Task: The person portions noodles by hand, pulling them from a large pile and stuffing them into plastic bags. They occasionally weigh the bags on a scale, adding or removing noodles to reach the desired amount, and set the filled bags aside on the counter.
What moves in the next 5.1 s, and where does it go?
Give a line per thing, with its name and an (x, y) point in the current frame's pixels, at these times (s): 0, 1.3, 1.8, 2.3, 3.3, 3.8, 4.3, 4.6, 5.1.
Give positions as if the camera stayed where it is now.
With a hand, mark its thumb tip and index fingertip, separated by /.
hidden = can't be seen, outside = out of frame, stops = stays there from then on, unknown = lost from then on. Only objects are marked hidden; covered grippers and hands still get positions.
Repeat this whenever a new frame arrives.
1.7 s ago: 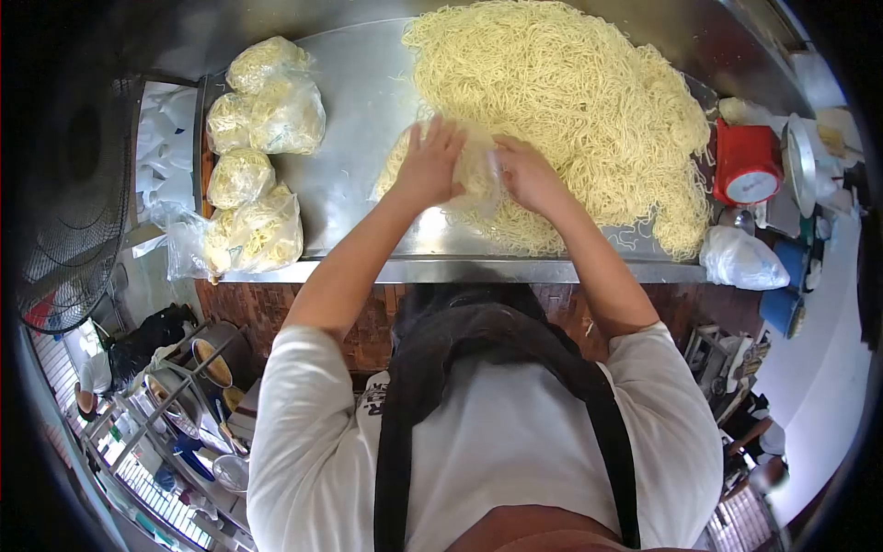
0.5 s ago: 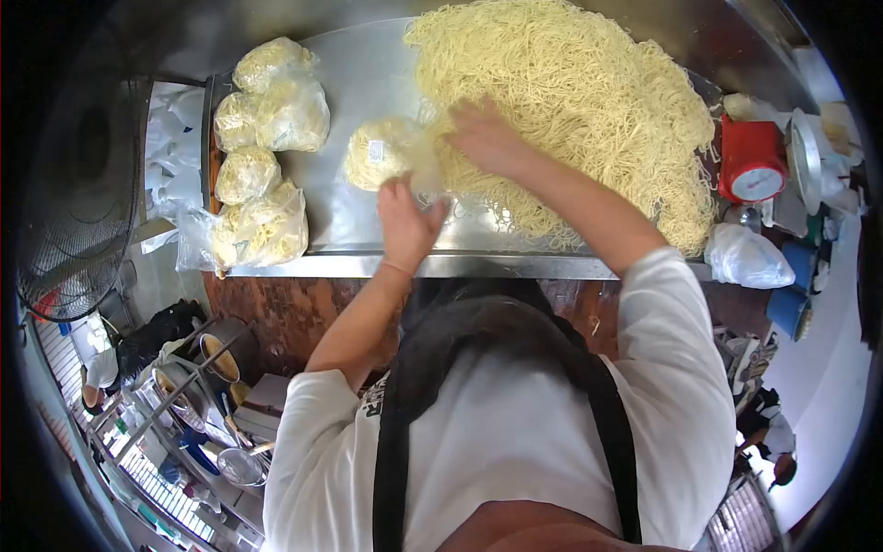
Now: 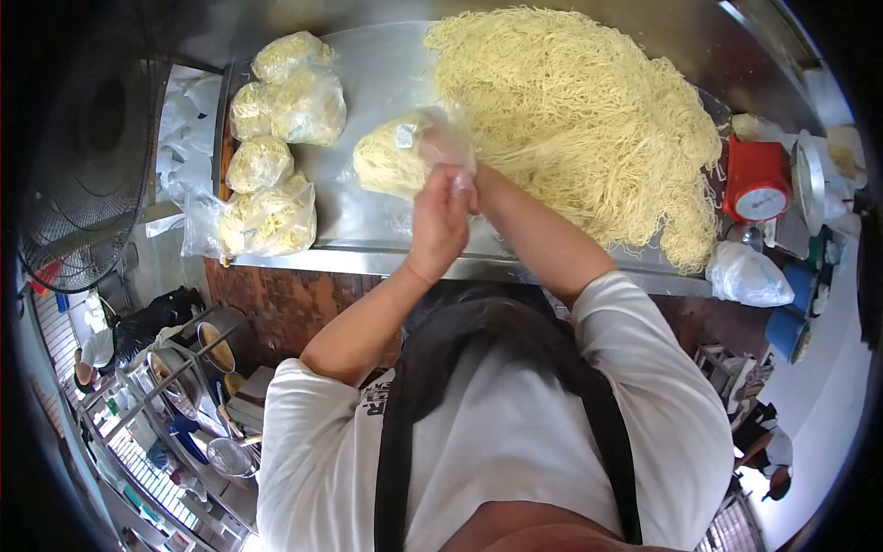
clear plastic noodle bag: (400, 156) (384, 224) (381, 173) (368, 159) (628, 206) (853, 255) (840, 245) stops
left hand: (465, 179)/(468, 184) (397, 190)/(390, 172) (407, 186)/(397, 157) (382, 158)/(393, 170) (622, 127)/(613, 141) (856, 211)/(852, 212) (856, 230)/(849, 202) (853, 223)/(849, 196) (849, 228)/(843, 214)
right hand: (405, 149)/(393, 131) (523, 89)/(520, 76) (633, 103)/(616, 70) (385, 157)/(375, 134) (715, 181)/(700, 171) (845, 334)/(851, 327) (784, 320)/(796, 317) (783, 320)/(795, 317) (779, 326)/(791, 323)

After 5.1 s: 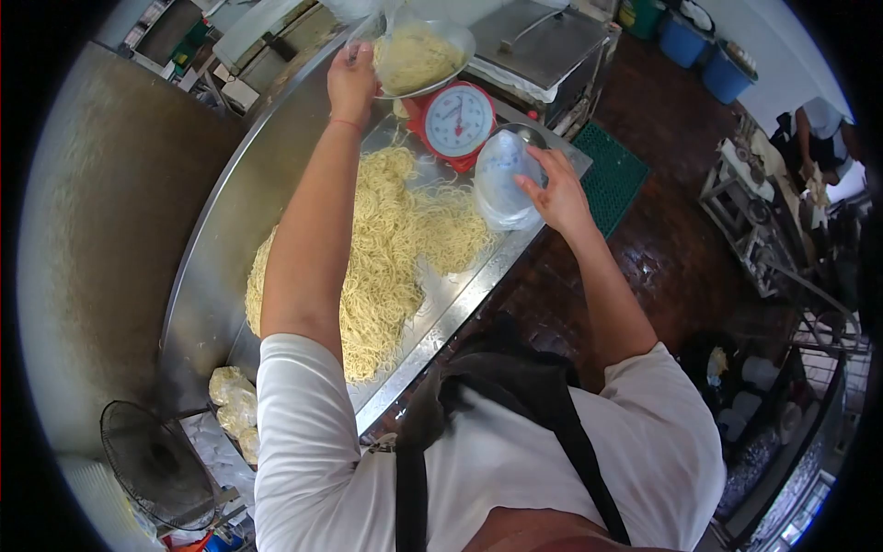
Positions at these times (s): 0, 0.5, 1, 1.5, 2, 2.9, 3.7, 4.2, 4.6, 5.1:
clear plastic noodle bag: (413, 58) (353, 105) (352, 389) (332, 402) (335, 405) (338, 394) (220, 380) (235, 363) stops
left hand: (368, 46)/(370, 49) (212, 137)/(236, 127) (260, 406)/(270, 403) (261, 443)/(269, 441) (259, 439)/(267, 435) (281, 433)/(284, 430) (160, 410)/(156, 401) (237, 384)/(234, 373) (327, 367)/(330, 355) (331, 379)/(332, 368)
right hand: (521, 178)/(532, 148) (481, 167)/(475, 150) (320, 394)/(317, 388) (302, 418)/(304, 413) (302, 425)/(296, 419) (264, 295)/(263, 275) (239, 414)/(240, 409) (467, 225)/(500, 204) (503, 177)/(521, 177) (503, 140)/(511, 134)

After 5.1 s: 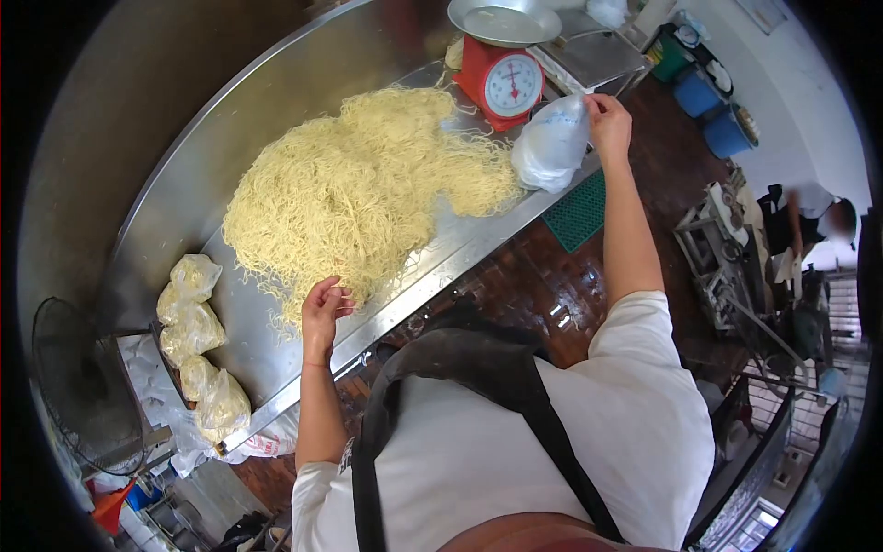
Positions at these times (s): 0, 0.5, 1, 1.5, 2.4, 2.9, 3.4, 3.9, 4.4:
clear plastic noodle bag: (563, 127) (558, 42) (251, 319) (242, 387) (158, 212) (238, 323) (237, 317) (229, 314) (230, 313)
left hand: (336, 288)/(338, 278) (310, 303)/(320, 296) (227, 309)/(226, 291) (216, 392)/(222, 387) (128, 233)/(133, 234) (257, 341)/(253, 341) (251, 329)/(251, 329) (243, 315)/(242, 319) (242, 304)/(238, 308)
right hand: (586, 99)/(591, 98) (592, 84)/(583, 77) (246, 279)/(250, 281) (238, 233)/(224, 228) (124, 254)/(116, 242) (254, 296)/(249, 296) (280, 287)/(264, 281) (243, 314)/(240, 308) (243, 307)/(228, 296)

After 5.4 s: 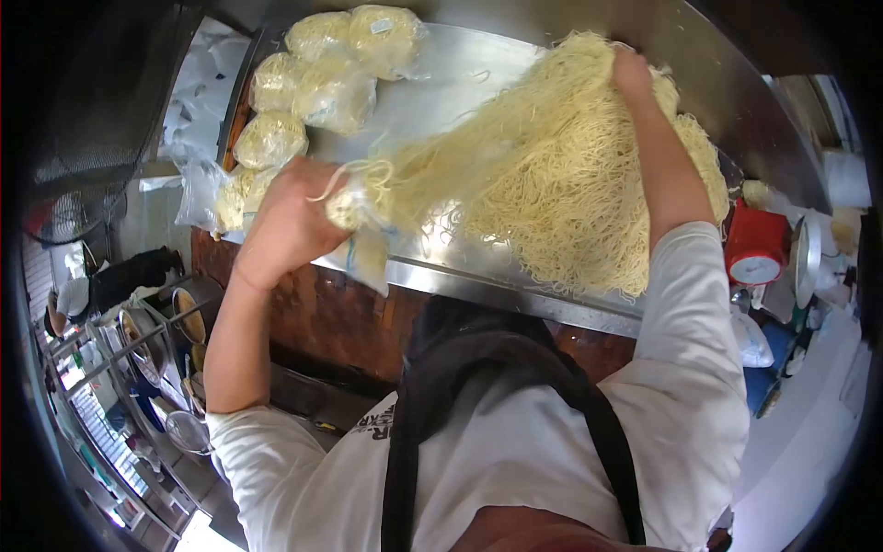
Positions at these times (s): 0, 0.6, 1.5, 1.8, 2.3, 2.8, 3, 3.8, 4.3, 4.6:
clear plastic noodle bag: (359, 235) (382, 170) (419, 196) (421, 204) (410, 207) (391, 207) (399, 221) (396, 199) (384, 226) (420, 234)
left hand: (351, 216)/(357, 185) (419, 188)/(410, 182) (456, 205)/(450, 178) (432, 195)/(427, 177) (397, 213)/(397, 190) (353, 218)/(362, 217) (354, 188)/(372, 184) (421, 215)/(418, 204) (349, 193)/(360, 195) (367, 220)/(365, 216)
right hand: (619, 64)/(617, 54) (446, 183)/(440, 166) (468, 205)/(458, 181) (548, 188)/(535, 176) (665, 112)/(656, 84) (420, 224)/(410, 179) (398, 203)/(391, 185) (482, 202)/(485, 204) (408, 182)/(402, 149) (494, 232)/(481, 217)

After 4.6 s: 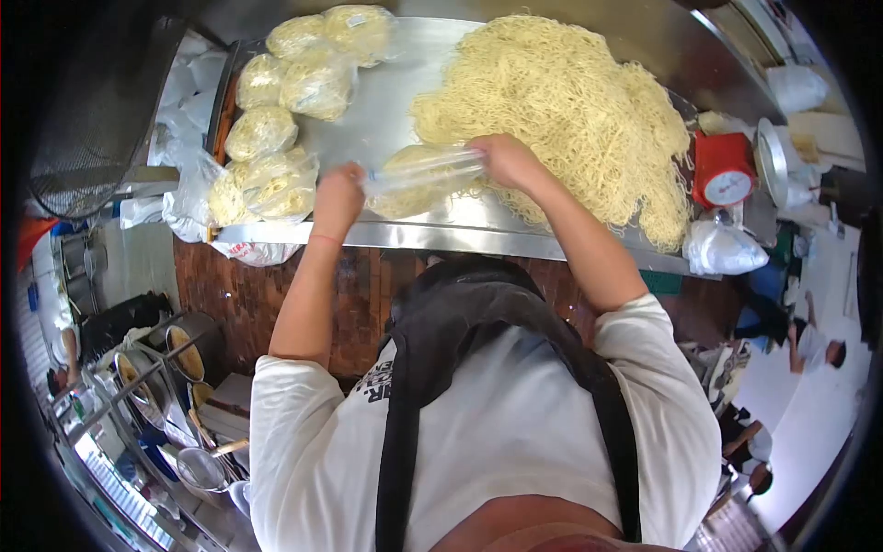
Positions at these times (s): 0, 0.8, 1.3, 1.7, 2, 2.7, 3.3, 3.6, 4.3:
clear plastic noodle bag: (418, 179) (828, 185) (785, 177) (797, 194) (794, 190) (800, 200) (367, 143) (303, 149) (324, 139)
left hand: (366, 176)/(363, 174) (845, 172)/(838, 167) (820, 186)/(810, 186) (825, 191)/(812, 189) (822, 199)/(811, 186) (826, 170)/(834, 164) (285, 73)/(294, 73) (250, 118)/(248, 117) (467, 93)/(434, 60)
right hand: (485, 164)/(470, 156) (814, 212)/(820, 214) (806, 210)/(804, 207) (831, 232)/(828, 224) (821, 222)/(827, 212) (833, 247)/(832, 233) (726, 234)/(723, 210) (762, 252)/(768, 245) (766, 261)/(772, 261)

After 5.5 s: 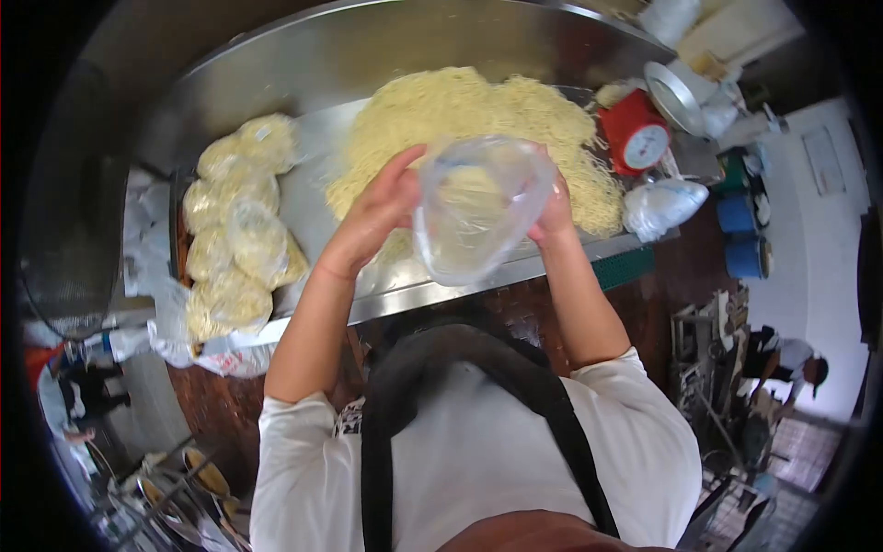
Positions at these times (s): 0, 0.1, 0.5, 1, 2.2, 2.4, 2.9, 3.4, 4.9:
clear plastic noodle bag: (479, 207) (427, 207) (305, 303) (306, 313) (364, 122) (336, 187) (331, 191) (358, 195) (324, 204)
left hand: (415, 181)/(423, 162) (390, 192)/(388, 168) (248, 295)/(241, 289) (253, 304)/(249, 297) (374, 162)/(371, 150) (343, 207)/(336, 200) (371, 207)/(365, 206) (397, 190)/(390, 185) (341, 228)/(339, 205)
right hand: (540, 152)/(515, 147) (475, 165)/(463, 158) (385, 197)/(361, 174) (385, 173)/(381, 154) (366, 109)/(363, 101) (350, 186)/(339, 172) (328, 183)/(324, 181) (353, 191)/(350, 184) (434, 108)/(429, 105)

